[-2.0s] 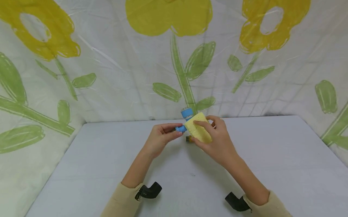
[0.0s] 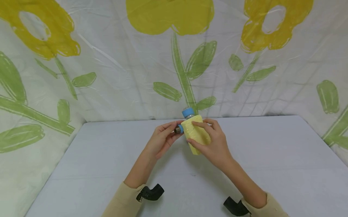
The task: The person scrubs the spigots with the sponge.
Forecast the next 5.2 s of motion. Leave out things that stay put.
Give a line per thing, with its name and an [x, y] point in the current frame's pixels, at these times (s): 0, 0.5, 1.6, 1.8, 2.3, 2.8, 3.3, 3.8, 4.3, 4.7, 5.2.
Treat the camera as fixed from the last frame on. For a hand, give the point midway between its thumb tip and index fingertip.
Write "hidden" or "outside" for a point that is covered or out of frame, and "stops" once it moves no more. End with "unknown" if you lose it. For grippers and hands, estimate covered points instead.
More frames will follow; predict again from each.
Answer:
blue spigot: [186, 118] [180, 123] [177, 126] [177, 124] [177, 124] [177, 125] [176, 126] [176, 127] [175, 127] [174, 130] [178, 131]
yellow sponge: [196, 133] [192, 137] [191, 140] [189, 142] [190, 142] [192, 142] [194, 141] [195, 140] [196, 139] [197, 137] [206, 129]
left hand: [177, 123] [172, 117] [171, 119] [170, 119] [170, 119] [171, 117] [171, 118] [170, 118] [169, 117] [169, 119] [172, 121]
right hand: [188, 132] [187, 134] [184, 139] [183, 140] [183, 140] [184, 140] [186, 139] [187, 139] [188, 138] [190, 136] [199, 127]

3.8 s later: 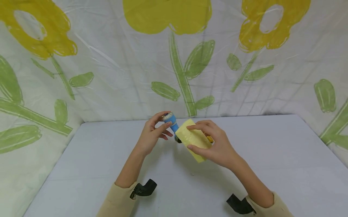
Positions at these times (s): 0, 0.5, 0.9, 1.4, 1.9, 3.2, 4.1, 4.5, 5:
blue spigot: [174, 127] [173, 127] [172, 129] [176, 131] stops
yellow sponge: [194, 140] [194, 139] [195, 137] [204, 129] [205, 129] [201, 127] [196, 130] [191, 133] [192, 133]
right hand: [185, 139] [187, 138] [188, 136] [197, 127] [199, 124] [193, 130] [188, 134] [184, 139] [185, 138]

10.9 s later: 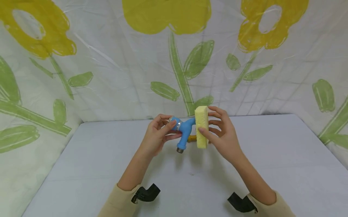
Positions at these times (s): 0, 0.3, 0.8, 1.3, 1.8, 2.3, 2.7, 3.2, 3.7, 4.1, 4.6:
blue spigot: [185, 129] [185, 128] [187, 127] [186, 127] [185, 125] [181, 121] [182, 122] stops
yellow sponge: [202, 127] [202, 126] [203, 125] [203, 126] [200, 130] [192, 136] stops
left hand: [173, 121] [174, 120] [175, 121] [175, 121] [171, 118] stops
right hand: [201, 119] [202, 116] [206, 116] [206, 116] [201, 120] [192, 127] [193, 126] [192, 126] [193, 126] [192, 127] [193, 132]

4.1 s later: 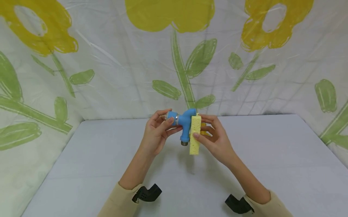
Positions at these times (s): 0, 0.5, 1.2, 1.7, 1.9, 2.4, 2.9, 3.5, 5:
blue spigot: [184, 122] [185, 123] [184, 121] [181, 119] [181, 119] [181, 119] [182, 118] [185, 121] [188, 132]
yellow sponge: [195, 134] [196, 136] [195, 138] [191, 148] [193, 147] [194, 148] [194, 144] [197, 142] [199, 136]
left hand: [170, 115] [171, 115] [170, 114] [167, 112] [167, 113] [167, 113] [168, 113] [171, 115] [179, 119]
right hand: [194, 126] [194, 131] [194, 134] [190, 142] [191, 142] [191, 144] [192, 134] [193, 129] [194, 126]

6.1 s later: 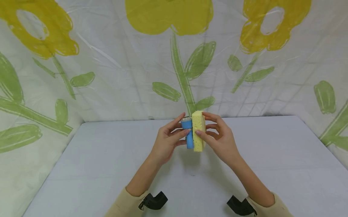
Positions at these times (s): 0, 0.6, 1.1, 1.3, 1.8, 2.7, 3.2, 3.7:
blue spigot: [189, 132] [190, 134] [191, 135] [194, 137] [193, 134] [196, 136] stops
yellow sponge: [198, 131] [201, 130] [202, 128] [206, 126] [206, 125] [211, 121] [215, 120] [216, 119]
left hand: [184, 122] [187, 127] [188, 128] [190, 129] [191, 130] [189, 131] stops
right hand: [197, 124] [200, 121] [203, 119] [206, 117] [208, 115] [214, 113] [218, 111] [221, 110]

